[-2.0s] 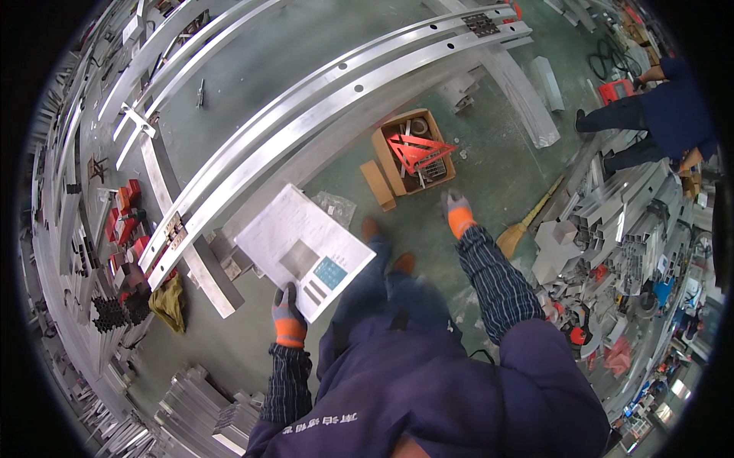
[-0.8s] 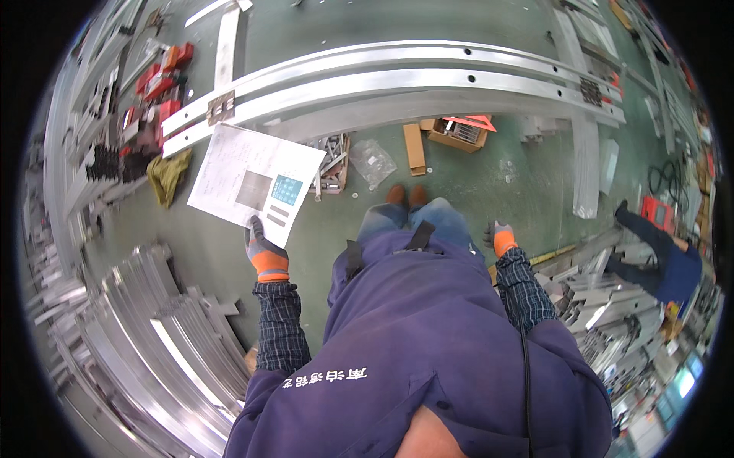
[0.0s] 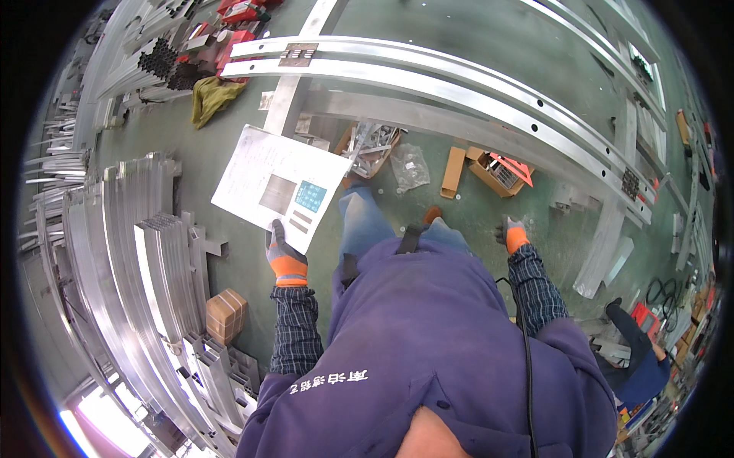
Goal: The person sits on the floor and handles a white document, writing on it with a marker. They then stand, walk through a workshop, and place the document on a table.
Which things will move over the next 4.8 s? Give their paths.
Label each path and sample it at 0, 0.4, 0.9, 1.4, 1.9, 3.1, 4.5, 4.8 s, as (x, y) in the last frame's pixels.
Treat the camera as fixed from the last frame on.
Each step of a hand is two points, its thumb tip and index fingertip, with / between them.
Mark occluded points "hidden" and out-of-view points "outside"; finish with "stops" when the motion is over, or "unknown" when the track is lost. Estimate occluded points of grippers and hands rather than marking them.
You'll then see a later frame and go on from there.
white printed document: (281, 187) (277, 147) (244, 138) (309, 188) (377, 149) (371, 137) (335, 140) (335, 140)
short metal strip: hidden hidden hidden (340, 138) (364, 149) (371, 142) (370, 153) (370, 153)
left hand: (275, 221)/(281, 214) (267, 186)/(274, 183) (264, 176)/(269, 173) (291, 207)/(298, 206) (363, 159)/(359, 156) (364, 161)/(358, 146) (217, 244)/(220, 243) (186, 225)/(189, 224)
right hand: (504, 216)/(499, 217) (483, 220)/(479, 229) (341, 170)/(342, 168) (366, 232)/(371, 236) (406, 187)/(406, 192) (392, 164)/(398, 165) (368, 263)/(364, 268) (275, 185)/(277, 187)

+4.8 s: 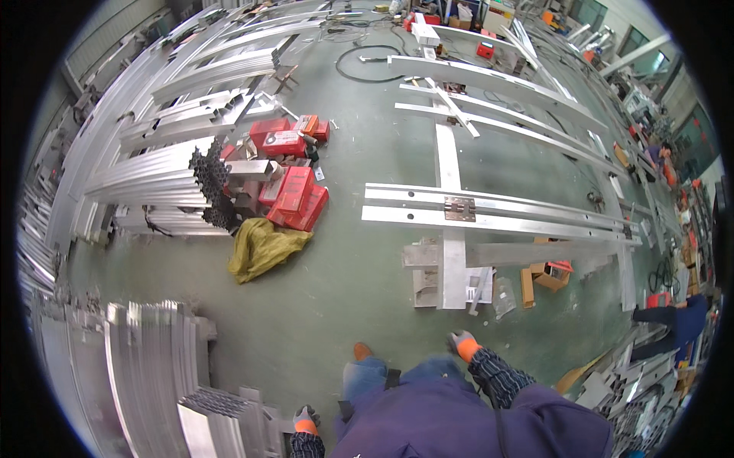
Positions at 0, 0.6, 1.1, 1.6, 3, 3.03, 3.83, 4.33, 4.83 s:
white cardboard box with handwriting: (425, 34) (425, 34) (425, 34) (425, 34) (425, 34) (425, 34) (428, 33) (427, 17) outside
left hand: (309, 405)/(311, 403) (267, 353)/(274, 355) (257, 288)/(260, 292) (263, 208)/(260, 209) (313, 55)/(314, 57) (315, 53)/(316, 56) (329, 42)/(329, 45) (349, 26)/(350, 28) (350, 26)/(350, 27)
right hand: (456, 334)/(454, 337) (426, 296)/(431, 303) (362, 186)/(362, 190) (404, 231)/(406, 233) (405, 44)/(405, 48) (408, 44)/(409, 49) (431, 40)/(428, 43) (432, 19)/(433, 25) (430, 2)/(442, 1)

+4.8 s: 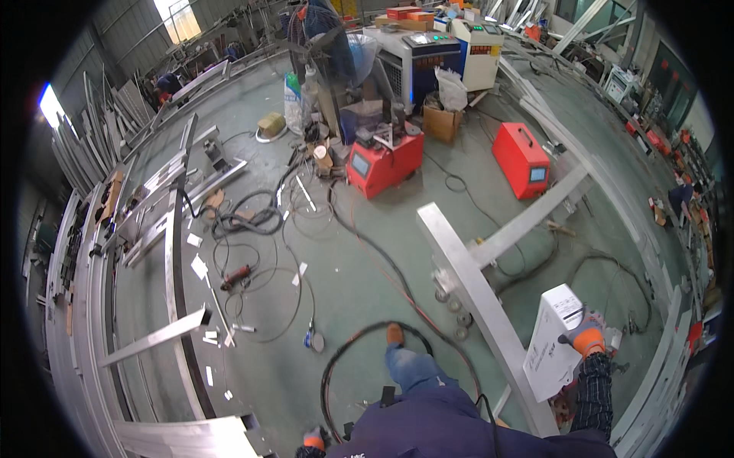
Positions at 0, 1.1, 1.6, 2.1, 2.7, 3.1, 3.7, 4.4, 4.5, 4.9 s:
white cardboard box with handwriting: (555, 341) (418, 116) (452, 83) (458, 59) (425, 14) outside (414, 7) stops
left hand: (314, 419)/(320, 422) (369, 130)/(376, 126) (408, 94)/(412, 91) (420, 63)/(424, 67) (391, 14)/(394, 13) (395, 42)/(397, 44) (397, 55)/(398, 59) (434, 100)/(434, 104) (439, 83)/(436, 87) (444, 90)/(444, 97)
right hand: (563, 340)/(589, 307) (481, 143)/(479, 151) (499, 99)/(499, 107) (501, 72)/(501, 80) (461, 26)/(457, 30) (428, 2)/(425, 4) (442, 27)/(441, 30) (481, 82)/(479, 88) (465, 67)/(462, 73) (460, 71)/(457, 80)

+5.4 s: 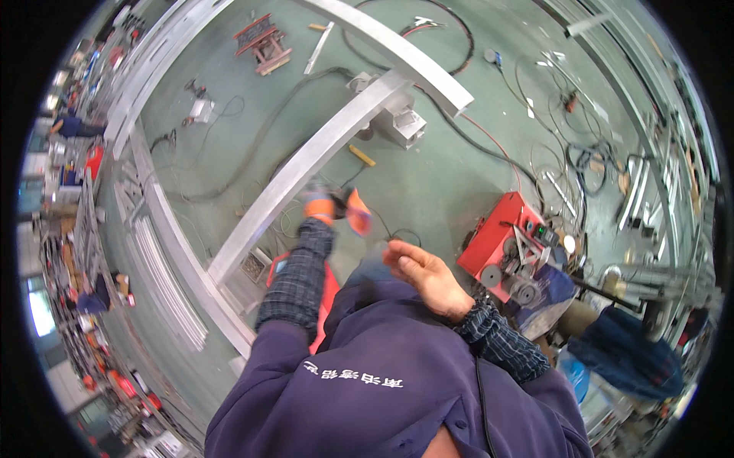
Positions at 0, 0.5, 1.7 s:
brown drink bottle: (365, 131) (365, 131) (418, 83)
left hand: (325, 185)/(319, 187) (339, 220)/(339, 220) (402, 127)/(381, 114)
right hand: (406, 264)/(396, 248) (391, 163)/(396, 158) (433, 80)/(440, 73)

